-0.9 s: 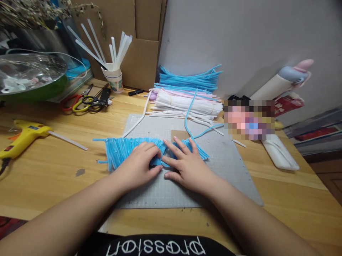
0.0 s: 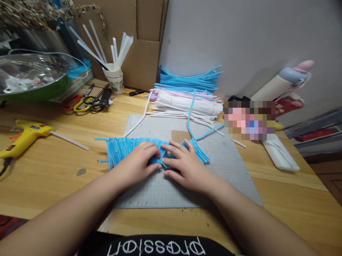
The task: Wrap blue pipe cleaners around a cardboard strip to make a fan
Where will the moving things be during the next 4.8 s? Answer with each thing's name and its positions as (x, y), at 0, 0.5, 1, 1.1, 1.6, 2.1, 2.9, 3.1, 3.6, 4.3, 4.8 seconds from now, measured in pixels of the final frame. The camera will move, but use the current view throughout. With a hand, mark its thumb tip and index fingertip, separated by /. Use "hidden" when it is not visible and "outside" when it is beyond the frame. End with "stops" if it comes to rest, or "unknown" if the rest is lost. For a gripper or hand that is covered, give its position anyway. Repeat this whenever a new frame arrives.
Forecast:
blue pipe cleaner fan piece: (154, 152) (154, 152) (150, 149) (149, 148) (148, 146) (146, 151) (144, 151) (144, 151) stops
left hand: (162, 165)/(160, 161) (160, 164)/(160, 160) (155, 159)/(153, 163) (153, 161)/(153, 161) (176, 165)/(176, 160) (165, 173)/(168, 165) (167, 167)/(171, 157) (167, 168)/(170, 154) (161, 166)/(168, 151) (164, 166)/(167, 159) (162, 166)/(167, 159)
right hand: (165, 171)/(161, 164) (162, 165)/(161, 168) (196, 158)/(193, 161) (190, 166)/(192, 166) (184, 167)/(175, 162) (187, 173)/(173, 169) (176, 172)/(171, 165) (169, 173)/(166, 164) (169, 169)/(163, 162) (167, 168)/(162, 163) (165, 168)/(163, 163)

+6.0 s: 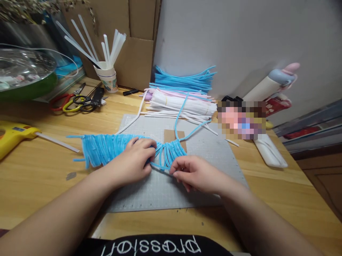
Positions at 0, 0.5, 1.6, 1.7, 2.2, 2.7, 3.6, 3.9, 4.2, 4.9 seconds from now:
blue pipe cleaner fan piece: (134, 149) (130, 147) (130, 146) (130, 147) (129, 145) (128, 145) (130, 148) stops
left hand: (147, 163)/(151, 164) (163, 155)/(170, 154) (168, 163)/(161, 174) (169, 166)/(162, 175) (163, 165)/(161, 167) (163, 168)/(163, 167) (161, 161)/(161, 160) (159, 161)/(161, 157) (157, 159)/(158, 156) (155, 142)/(159, 147)
right hand: (175, 176)/(171, 176) (177, 155)/(175, 153) (168, 160)/(167, 163) (168, 158)/(168, 162) (171, 154)/(170, 158) (167, 157)/(164, 160) (182, 149)/(180, 151) (180, 156)/(177, 156) (179, 161)/(177, 163) (158, 171)/(161, 156)

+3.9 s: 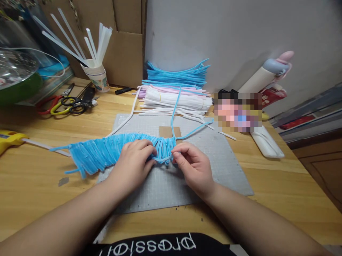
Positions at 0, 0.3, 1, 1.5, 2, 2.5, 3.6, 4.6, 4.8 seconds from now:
blue pipe cleaner fan piece: (122, 149) (121, 149) (120, 149) (117, 149) (116, 147) stops
left hand: (155, 160)/(157, 156) (153, 158)/(154, 155) (149, 141)/(153, 146) (159, 160)/(153, 170) (157, 164)/(153, 170) (155, 163)/(153, 167) (153, 167)/(151, 170) (160, 159)/(158, 158) (158, 155)/(158, 155)
right hand: (175, 154)/(172, 155) (174, 160)/(172, 162) (154, 171)/(157, 155) (166, 153)/(166, 154) (163, 155)/(163, 156) (166, 153)/(162, 160) (164, 159)/(162, 161) (174, 158)/(174, 162) (176, 152)/(173, 153)

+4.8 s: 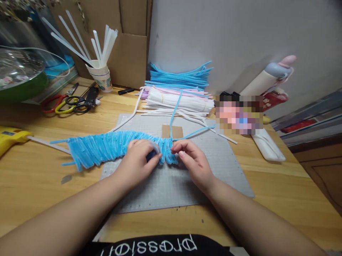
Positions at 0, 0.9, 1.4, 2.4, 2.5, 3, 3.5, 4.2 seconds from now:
left hand: (160, 155)/(160, 156) (166, 160)/(160, 169) (169, 166)/(161, 155) (160, 151)/(159, 152) (161, 152)/(162, 152) (162, 157)/(162, 161) (160, 158)/(160, 161) (160, 153)/(160, 154)
right hand: (178, 153)/(175, 154) (169, 150)/(168, 150) (168, 152)/(169, 154) (165, 160)/(165, 156) (167, 156)/(168, 154) (168, 154)/(169, 153) (167, 153)/(167, 153) (177, 154)/(173, 149)

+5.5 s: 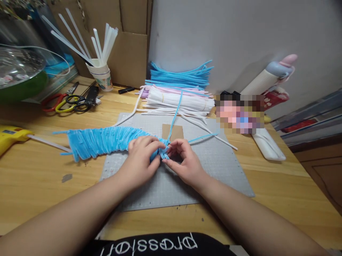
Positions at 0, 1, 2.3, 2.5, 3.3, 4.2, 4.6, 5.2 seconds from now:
blue pipe cleaner fan piece: (118, 139) (117, 139) (115, 140) (115, 140) (121, 147) (136, 143) (135, 143) (136, 183)
left hand: (159, 155)/(165, 150) (160, 156)/(161, 159) (162, 157)/(164, 152) (166, 160)/(170, 148) (141, 163)/(141, 143) (106, 165)/(100, 156) (102, 163)/(102, 161) (172, 136)/(165, 138)
right hand: (164, 160)/(170, 147) (169, 155)/(168, 150) (164, 158)/(163, 161) (169, 159)/(171, 163) (175, 161)/(177, 165) (177, 150)/(178, 151) (176, 150)/(175, 149) (173, 135)/(172, 129)

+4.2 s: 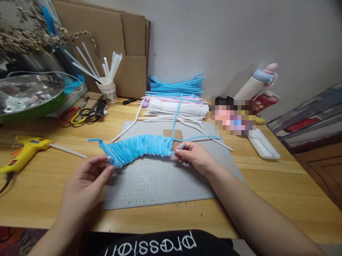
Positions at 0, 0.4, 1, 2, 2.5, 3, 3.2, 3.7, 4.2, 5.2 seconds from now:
blue pipe cleaner fan piece: (140, 146) (140, 146) (141, 170) (152, 147) (153, 174) (154, 179) (153, 178) (146, 179) (145, 174) (154, 146)
left hand: (116, 165)/(111, 158) (113, 163)/(113, 162) (165, 137)/(161, 138) (161, 141)/(164, 137) (164, 169)/(167, 151) (165, 168)/(165, 166) (164, 175)/(166, 168) (152, 172)/(154, 170) (152, 171)/(151, 165) (155, 137)/(159, 134)
right hand: (175, 150)/(177, 152) (174, 151)/(174, 150) (165, 135)/(166, 132) (176, 131)/(176, 132) (169, 150)/(172, 150) (171, 170)/(173, 172) (172, 174)/(174, 181) (176, 172)/(176, 178) (175, 180)/(177, 186) (171, 143)/(175, 152)

